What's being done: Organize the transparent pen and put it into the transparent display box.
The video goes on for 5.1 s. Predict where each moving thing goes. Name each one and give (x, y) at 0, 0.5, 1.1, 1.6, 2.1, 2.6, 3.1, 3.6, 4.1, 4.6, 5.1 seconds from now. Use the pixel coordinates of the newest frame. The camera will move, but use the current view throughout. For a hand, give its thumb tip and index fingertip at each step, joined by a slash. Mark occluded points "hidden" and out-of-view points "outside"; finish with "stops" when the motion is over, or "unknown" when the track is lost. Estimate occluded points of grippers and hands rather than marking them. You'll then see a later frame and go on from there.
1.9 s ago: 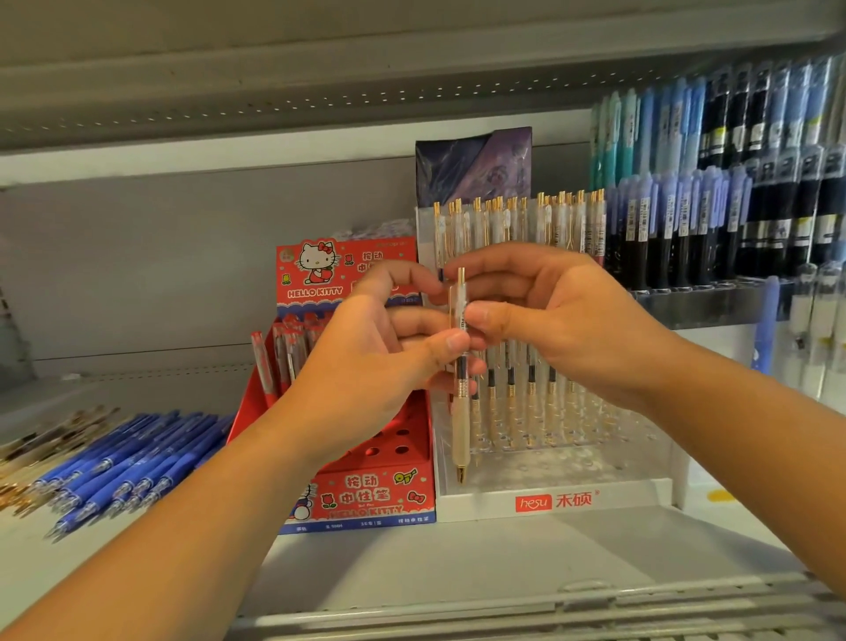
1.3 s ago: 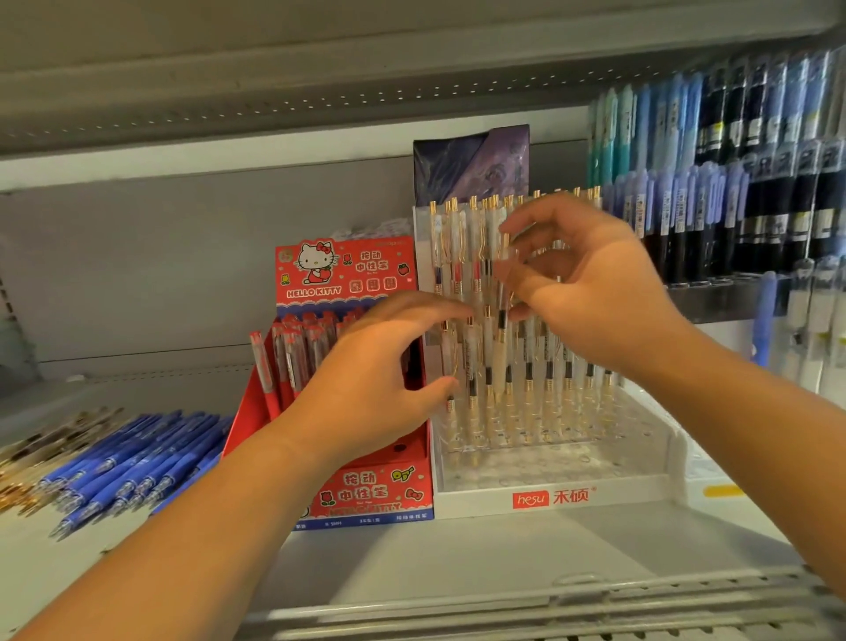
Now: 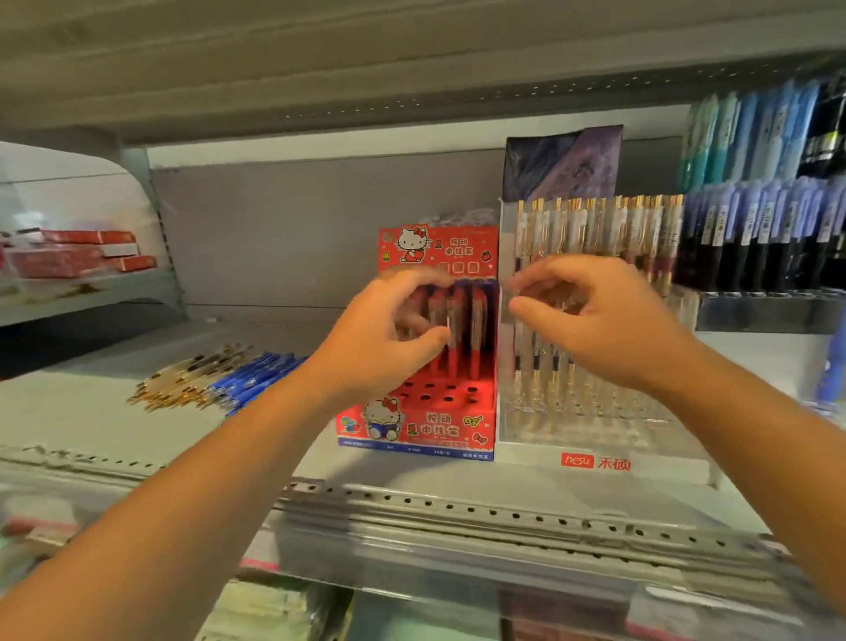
bunch of transparent pens: (178, 375) (178, 375) (178, 375) (178, 385) (168, 384) (162, 386) (162, 387) (142, 350) (154, 329) (99, 325) (84, 302)
transparent pen with gold trim: hidden hidden hidden hidden hidden hidden hidden hidden hidden (143, 400) (147, 296)
transparent pen with gold trim: hidden hidden hidden hidden hidden hidden hidden hidden hidden (91, 273) (65, 246)
left hand: (444, 330)/(456, 282) (168, 358)/(179, 331) (182, 357)/(182, 361) (203, 374)/(189, 373) (195, 374)/(175, 377) (186, 379)/(166, 388) (180, 384)/(179, 381) (168, 339)/(157, 336) (174, 317)/(184, 313) (106, 312)/(120, 284) (86, 282)/(102, 249)
right hand: (509, 301)/(501, 290) (221, 370)/(235, 342) (171, 385)/(213, 357) (166, 382)/(194, 366) (174, 381)/(189, 381) (170, 379)/(192, 382) (166, 378)/(189, 373) (167, 331)/(180, 330) (162, 323)/(159, 315) (118, 387)/(139, 388) (146, 303)/(145, 299)

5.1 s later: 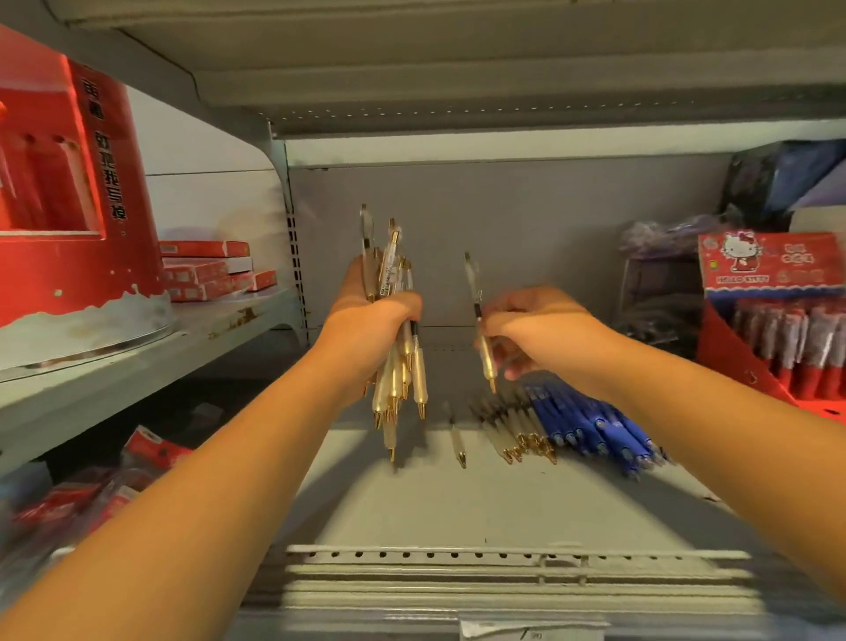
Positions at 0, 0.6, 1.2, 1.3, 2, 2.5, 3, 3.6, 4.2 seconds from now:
bunch of transparent pens: (394, 333) outside outside outside outside outside outside outside outside
transparent pen with gold trim: (480, 321) outside outside outside outside outside outside hidden hidden
transparent pen with gold trim: (368, 258) (792, 203) outside outside outside outside outside outside outside
left hand: (419, 305)/(392, 262) outside outside outside outside outside outside outside outside
right hand: (481, 330)/(474, 325) outside outside outside outside outside outside outside outside

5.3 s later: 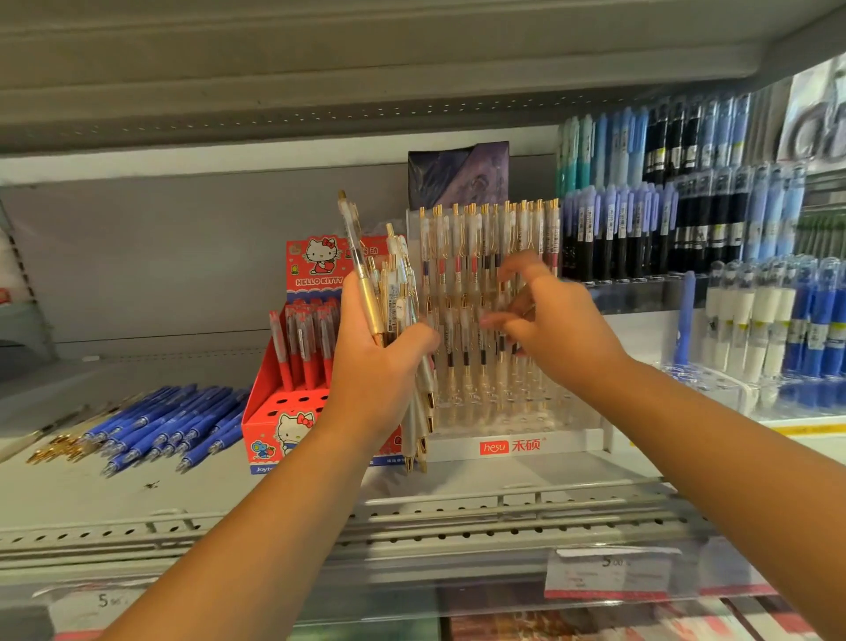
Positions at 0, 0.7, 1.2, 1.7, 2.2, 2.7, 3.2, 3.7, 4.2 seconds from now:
transparent pen with gold trim: (502, 324) (502, 345) hidden hidden hidden hidden hidden hidden hidden
transparent pen with gold trim: hidden hidden hidden (420, 343) (436, 322) (541, 305) (523, 325) (521, 347) hidden
right hand: (482, 318)/(491, 276) (489, 338)/(487, 290) (459, 293)/(459, 291) (415, 292)/(404, 272) (444, 278)/(435, 271) (553, 269)/(551, 246) (529, 303)/(510, 269) (527, 316)/(509, 283) (411, 270)/(405, 253)

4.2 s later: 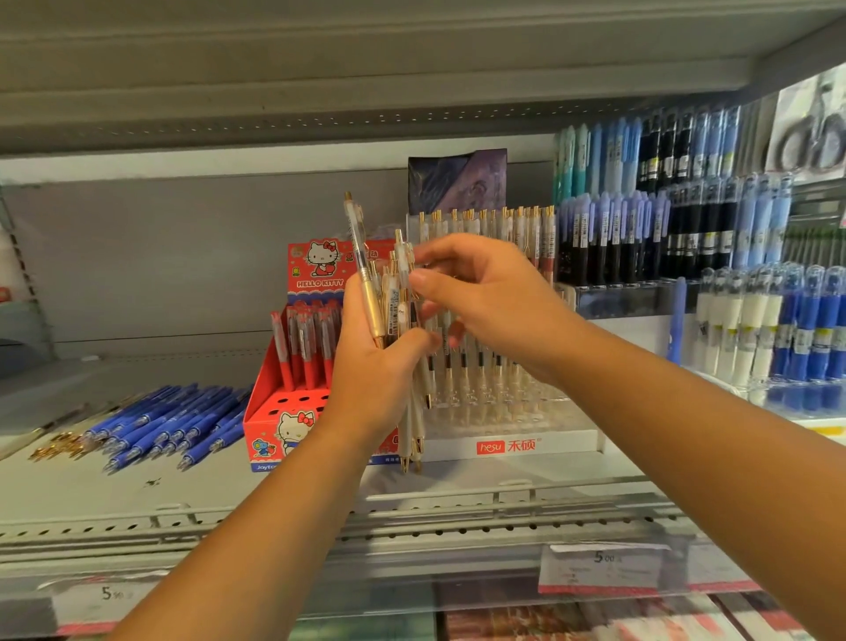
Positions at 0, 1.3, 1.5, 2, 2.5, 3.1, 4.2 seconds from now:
transparent pen with gold trim: (412, 311) (536, 308) (548, 317) (531, 346) (535, 358) hidden hidden
transparent pen with gold trim: hidden hidden hidden hidden hidden (407, 328) (568, 305)
left hand: (430, 335)/(414, 264) (431, 311)/(397, 263) (435, 312)/(393, 266) (435, 310)/(398, 264) (437, 309)/(400, 266) (433, 312)/(424, 266) (441, 304)/(401, 259)
right hand: (411, 273)/(405, 256) (534, 271)/(534, 241) (554, 282)/(554, 247) (532, 319)/(526, 291) (529, 329)/(531, 305) (402, 283)/(402, 287) (575, 252)/(576, 248)

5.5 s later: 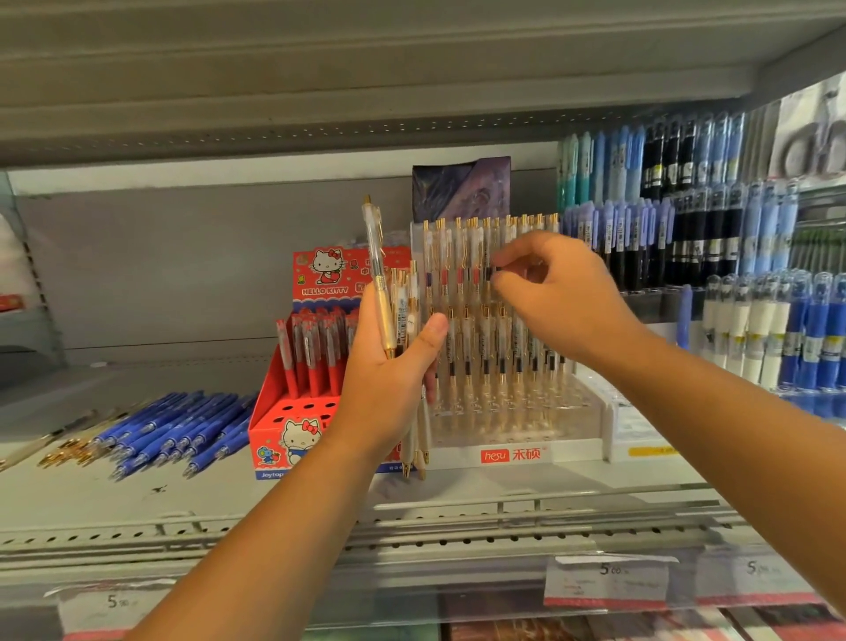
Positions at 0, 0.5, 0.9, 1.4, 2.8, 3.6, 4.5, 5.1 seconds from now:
transparent pen with gold trim: hidden (419, 340) (432, 321) (524, 298) (565, 357) hidden hidden hidden
transparent pen with gold trim: hidden hidden hidden hidden hidden (430, 363) (463, 326) (436, 371)
transparent pen with gold trim: (379, 275) (380, 275) (375, 277) (367, 277) (371, 275) (376, 278) (360, 275) (369, 274)
left hand: (450, 309)/(413, 273) (444, 315)/(431, 271) (439, 313)/(425, 287) (421, 331)/(417, 291) (429, 320)/(426, 289) (437, 320)/(432, 291) (418, 316)/(408, 291) (429, 321)/(423, 288)
right hand: (495, 270)/(490, 258) (416, 296)/(411, 290) (434, 294)/(428, 303) (525, 247)/(535, 244) (528, 304)/(522, 293) (438, 349)/(419, 313) (467, 286)/(484, 254) (428, 334)/(421, 308)

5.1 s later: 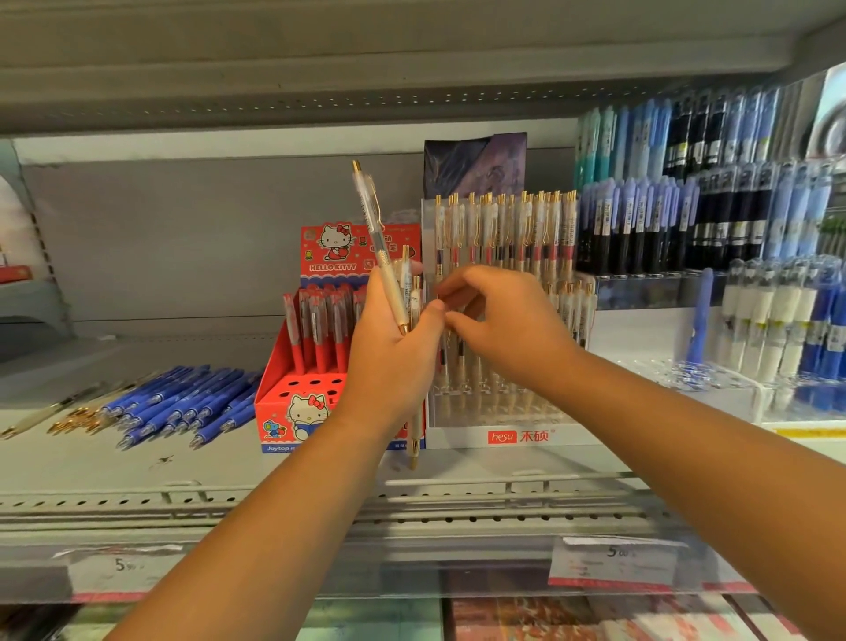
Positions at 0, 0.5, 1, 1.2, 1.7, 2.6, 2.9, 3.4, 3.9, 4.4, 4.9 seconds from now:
bunch of transparent pens: (411, 350) (415, 350) (417, 351) (415, 350) (419, 351) (405, 332) (406, 336) (419, 342) (413, 345) stops
transparent pen with gold trim: (379, 247) (387, 246) (410, 234) (457, 183) (483, 292) (461, 356) hidden hidden hidden hidden hidden
transparent pen with gold trim: hidden hidden hidden hidden hidden hidden hidden (442, 375) (467, 308) (485, 332) (481, 357)
left hand: (440, 297)/(435, 263) (447, 299)/(431, 259) (449, 311)/(444, 268) (444, 304)/(443, 280) (439, 319)/(449, 279) (423, 292)/(419, 276) (429, 290)/(433, 279) (444, 292)/(446, 278) (432, 290)/(434, 288) stops
right hand: (438, 312)/(431, 285) (417, 230)/(413, 222) (401, 224)/(412, 201) (454, 178)/(463, 161) (476, 293)/(499, 208) (453, 351)/(449, 283) (449, 316)/(446, 286) (442, 335)/(434, 332) (478, 274)/(480, 266) (485, 293)/(492, 278) (474, 326)/(468, 283)

